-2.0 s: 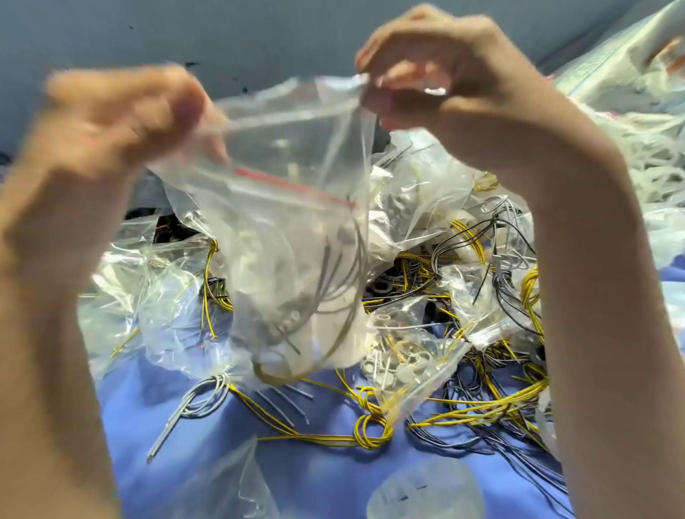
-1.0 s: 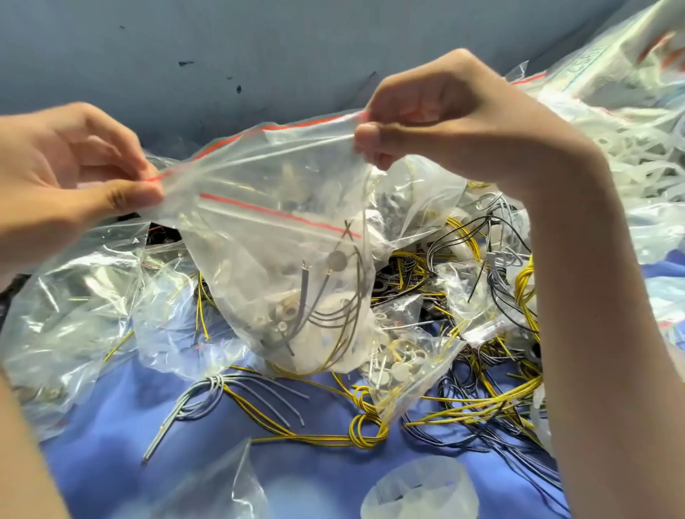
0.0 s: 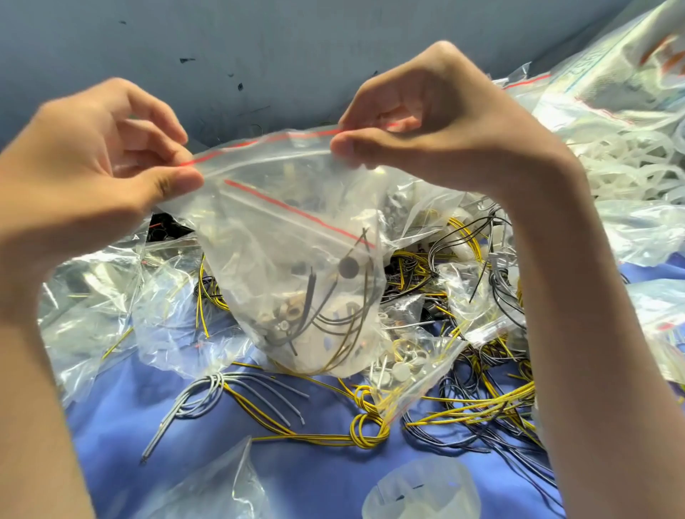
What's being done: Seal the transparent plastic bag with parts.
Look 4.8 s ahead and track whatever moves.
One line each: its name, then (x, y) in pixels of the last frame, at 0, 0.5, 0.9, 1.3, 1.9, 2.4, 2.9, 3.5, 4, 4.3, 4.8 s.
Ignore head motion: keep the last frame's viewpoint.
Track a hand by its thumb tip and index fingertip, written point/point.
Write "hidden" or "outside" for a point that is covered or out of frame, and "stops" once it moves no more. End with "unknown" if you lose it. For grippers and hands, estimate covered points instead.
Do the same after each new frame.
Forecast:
clear zip bag filled with wires and parts: (294, 248) (293, 251) (295, 254) (292, 260) (291, 264) (289, 261) (286, 259) (286, 247) (338, 234) (328, 236) (326, 240)
clear zip bag with red seal line: (91, 305) (91, 305) (91, 305) (91, 305) (91, 305) (91, 305) (91, 305) (91, 305) (91, 305) (91, 305) (64, 288)
left hand: (206, 181)/(185, 136) (233, 175)/(214, 134) (247, 174)/(243, 149) (266, 185)/(259, 153) (287, 179)/(269, 144) (270, 182)/(260, 150) (249, 166)/(228, 135) (222, 129)/(197, 120) (168, 172)/(145, 188) (195, 262)/(164, 256) (195, 266)/(157, 275)
right hand: (333, 142)/(338, 158) (322, 148)/(321, 158) (314, 152)/(314, 161) (295, 166)/(299, 174) (280, 174)/(278, 181) (284, 164)/(287, 180) (273, 177)/(296, 187) (298, 154)/(339, 160) (362, 170)/(390, 173) (339, 184)/(337, 114) (335, 238)/(343, 215)

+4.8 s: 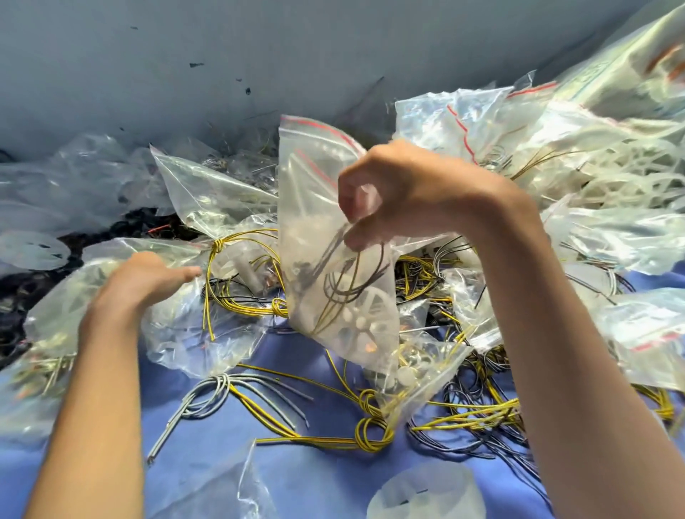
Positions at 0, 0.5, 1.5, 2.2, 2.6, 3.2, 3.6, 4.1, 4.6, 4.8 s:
clear zip bag filled with wires and parts: (334, 244) (331, 221) (357, 242) stops
clear zip bag with red seal line: (86, 289) (152, 249) (316, 308) (318, 305) (319, 304) (306, 304) (295, 294) (290, 293) (286, 298) (283, 299)
left hand: (202, 267)/(164, 276) (199, 181)/(190, 175) (325, 143)/(307, 212) (284, 157)/(304, 204) (280, 167)/(320, 190) (274, 165)/(306, 190) (272, 132)/(299, 182) (266, 131)/(288, 189) (257, 132)/(271, 189) (263, 138)/(271, 198)
right hand: (343, 242)/(351, 220) (365, 211)/(370, 191) (325, 181)/(306, 186) (282, 184)/(303, 208) (280, 190)/(299, 213) (269, 181)/(285, 197) (266, 168)/(283, 195) (258, 171)/(280, 200) (248, 187)/(275, 196) (245, 195)/(286, 209)

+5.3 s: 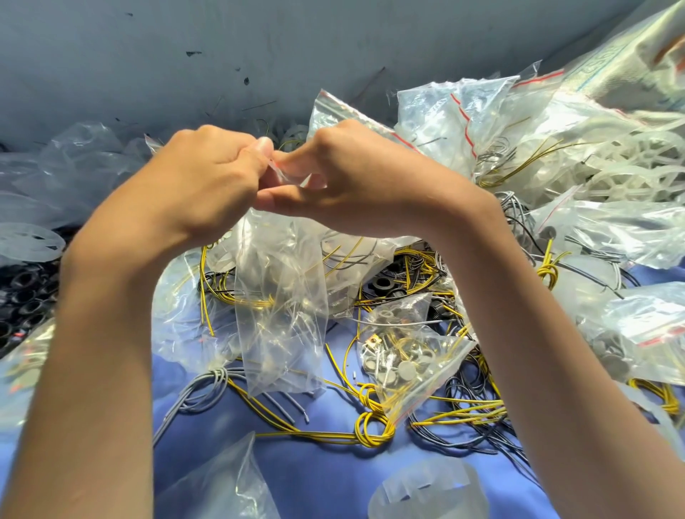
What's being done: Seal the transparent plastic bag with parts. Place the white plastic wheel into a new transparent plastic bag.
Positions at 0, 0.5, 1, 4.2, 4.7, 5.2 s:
clear zip bag with red seal line: (280, 287) (257, 260) (274, 238) (290, 263) (293, 260) (289, 254)
white plastic round housing with stem: (428, 494) (428, 494) (428, 494) (428, 494) (398, 356) (378, 265)
left hand: (263, 131)/(273, 196) (258, 131)/(285, 163) (337, 153)/(347, 166) unknown
right hand: (243, 186)/(278, 197) (253, 124)/(317, 188) (308, 122)/(315, 143) (333, 211)/(327, 212) (329, 208)/(323, 213) (336, 208)/(372, 220)

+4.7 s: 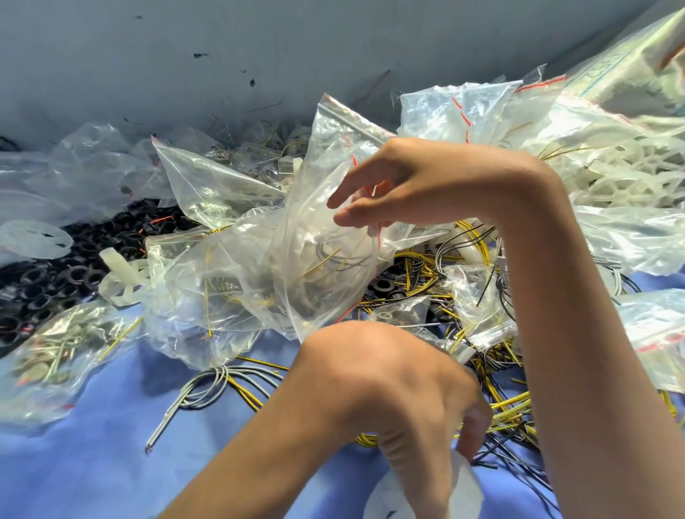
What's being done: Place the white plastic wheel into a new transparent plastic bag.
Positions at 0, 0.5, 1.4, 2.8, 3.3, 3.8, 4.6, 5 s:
clear zip bag with red seal line: (294, 262) (290, 256) (281, 245) (302, 214) (293, 217) (292, 224) (289, 233) (296, 257)
white plastic round housing with stem: (392, 357) (377, 268) (284, 238) (289, 285) (275, 289) (277, 295) (269, 296) (280, 314)
right hand: (330, 212)/(325, 216) (335, 213)/(372, 225) (332, 187)/(301, 180) (381, 169)/(392, 165) (514, 166)/(508, 133) (521, 293)/(503, 269) unknown

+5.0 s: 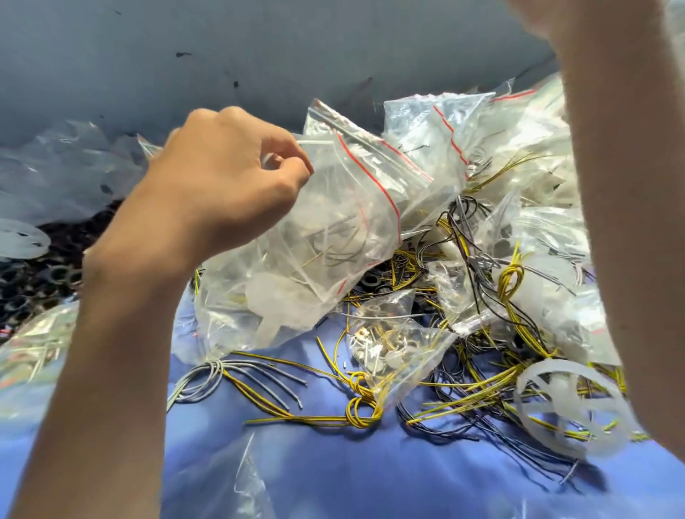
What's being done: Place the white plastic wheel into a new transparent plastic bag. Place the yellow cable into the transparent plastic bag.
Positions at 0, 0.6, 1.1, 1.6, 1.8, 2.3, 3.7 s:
clear zip bag with red seal line: (294, 251) (311, 287) (313, 284) (292, 289) (304, 273) (278, 262) (284, 244)
white plastic round housing with stem: (280, 305) (281, 326) (284, 320) (299, 314) (299, 310) (275, 316) (271, 322)
white spoked plastic wheel: (570, 407) (549, 412) (502, 340) (372, 228) (353, 254) (300, 272) (282, 289)
knotted yellow cable: (511, 285) (511, 285) (511, 285) (511, 285) (511, 285) (511, 285) (467, 150)
left hand: (301, 159)/(318, 167) (336, 228)/(363, 220) (343, 237)/(365, 225) (322, 226)/(366, 217) (304, 208)/(359, 189) (271, 173)/(325, 151) (229, 176)/(292, 155)

